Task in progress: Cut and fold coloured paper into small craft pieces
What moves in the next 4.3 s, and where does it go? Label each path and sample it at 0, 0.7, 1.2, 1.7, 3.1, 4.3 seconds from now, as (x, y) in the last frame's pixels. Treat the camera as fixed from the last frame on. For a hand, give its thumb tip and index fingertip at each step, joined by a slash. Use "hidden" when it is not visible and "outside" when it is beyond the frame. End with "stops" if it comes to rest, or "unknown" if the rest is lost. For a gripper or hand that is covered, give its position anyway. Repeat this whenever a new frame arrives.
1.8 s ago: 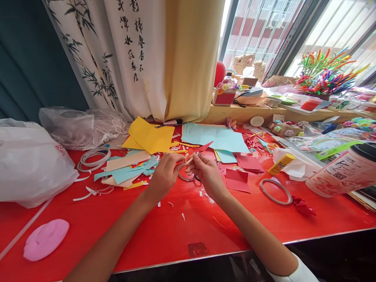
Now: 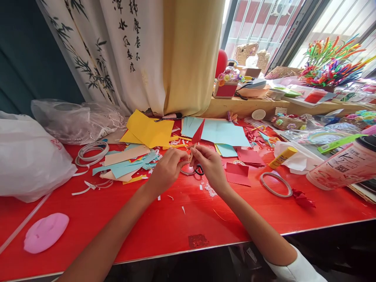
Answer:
right hand: (195, 149)/(190, 154) (192, 152)/(191, 161) (192, 151)/(189, 160) (192, 151)/(187, 157) (191, 153)/(185, 154) (192, 157)/(183, 155)

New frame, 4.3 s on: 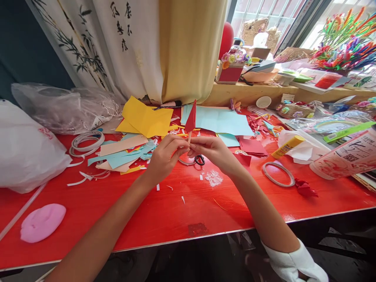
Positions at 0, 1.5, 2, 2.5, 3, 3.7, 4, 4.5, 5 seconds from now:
red paper triangle on a thin beige stem: (191, 122) (186, 124) (179, 119) (183, 119) (180, 121) (184, 122) (191, 124) (198, 130) (198, 135)
left hand: (186, 149)/(191, 148) (181, 143)/(181, 134) (181, 139)/(182, 139) (184, 141)/(186, 140) (182, 138)/(184, 142) (183, 141)/(184, 139) (181, 144)/(186, 140) (186, 151)/(193, 148) (186, 152)/(191, 151)
right hand: (191, 146)/(182, 144) (191, 144)/(184, 146) (188, 143)/(182, 145) (187, 144)/(185, 144) (186, 148)/(184, 148) (184, 147)/(185, 145) (185, 147)/(185, 146) (189, 139)/(193, 144) (187, 144)/(191, 144)

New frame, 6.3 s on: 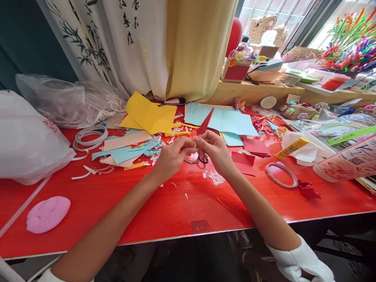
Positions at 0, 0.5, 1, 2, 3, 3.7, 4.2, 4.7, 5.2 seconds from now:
red paper triangle on a thin beige stem: (203, 126) (204, 125) (200, 125) (205, 127) (194, 128) (167, 126) (160, 124) (163, 125) (173, 126)
left hand: (193, 149)/(193, 148) (193, 146)/(193, 140) (192, 150)/(193, 148) (192, 145)/(193, 140) (189, 143)/(191, 142) (184, 135)/(182, 137) (175, 130)/(177, 131) (177, 132)/(181, 128) (184, 134)/(188, 127)
right hand: (195, 139)/(200, 144) (198, 136)/(197, 143) (195, 142)/(195, 149) (196, 138)/(195, 145) (190, 149)/(184, 147) (191, 144)/(190, 131) (197, 139)/(193, 128) (194, 143)/(193, 133) (196, 144)/(203, 130)

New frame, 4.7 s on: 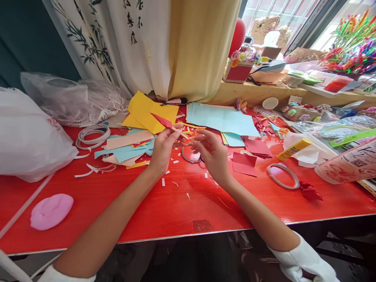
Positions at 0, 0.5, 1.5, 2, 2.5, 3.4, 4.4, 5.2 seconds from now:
red paper triangle on a thin beige stem: (167, 124) (177, 125) (191, 122) (202, 127) (202, 127) (200, 122) stops
left hand: (180, 131)/(184, 127) (187, 134)/(191, 127) (188, 136)/(187, 134) (191, 142)/(196, 136) (192, 144)/(197, 138) (190, 141)/(185, 137) (189, 143)/(189, 142) (191, 141)/(191, 137)
right hand: (197, 143)/(196, 133) (199, 144)/(206, 130) (194, 146)/(190, 148) (195, 143)/(191, 145) (195, 143)/(192, 145) (191, 146)/(197, 134) (191, 144)/(182, 141) (193, 141)/(184, 137)

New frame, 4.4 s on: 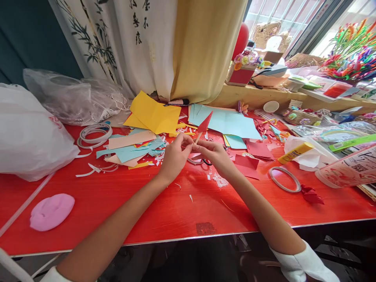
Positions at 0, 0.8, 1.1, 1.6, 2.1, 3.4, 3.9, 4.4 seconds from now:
red paper triangle on a thin beige stem: (203, 126) (207, 124) (208, 124) (212, 116) (225, 122) (219, 128) (261, 106) (290, 116)
left hand: (194, 145)/(194, 144) (196, 142)/(196, 139) (197, 143)/(197, 139) (197, 144)/(196, 138) (198, 146)/(197, 139) (198, 146)/(195, 149) (198, 145)/(197, 135) (190, 149)/(195, 141)
right hand: (196, 145)/(187, 142) (199, 143)/(189, 138) (199, 143)/(190, 139) (202, 141)/(190, 138) (203, 140)/(197, 141) (200, 144)/(197, 145) (216, 134)/(210, 137) (288, 113)/(288, 118)

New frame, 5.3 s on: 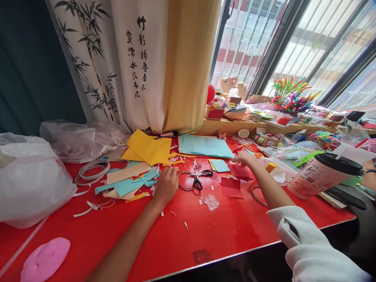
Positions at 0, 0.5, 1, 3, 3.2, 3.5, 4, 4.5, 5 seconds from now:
creased red paper square: (231, 187) (231, 187) (231, 187) (231, 187) (231, 187) (231, 187) (231, 187) (215, 177) (189, 162)
left hand: (177, 176)/(181, 172) (176, 175)/(180, 173) (175, 176)/(180, 174) (193, 164)/(196, 159) (208, 172)/(212, 166) (228, 201)/(229, 197) (195, 176)/(198, 170) (207, 176)/(205, 173) (189, 161)/(189, 166)

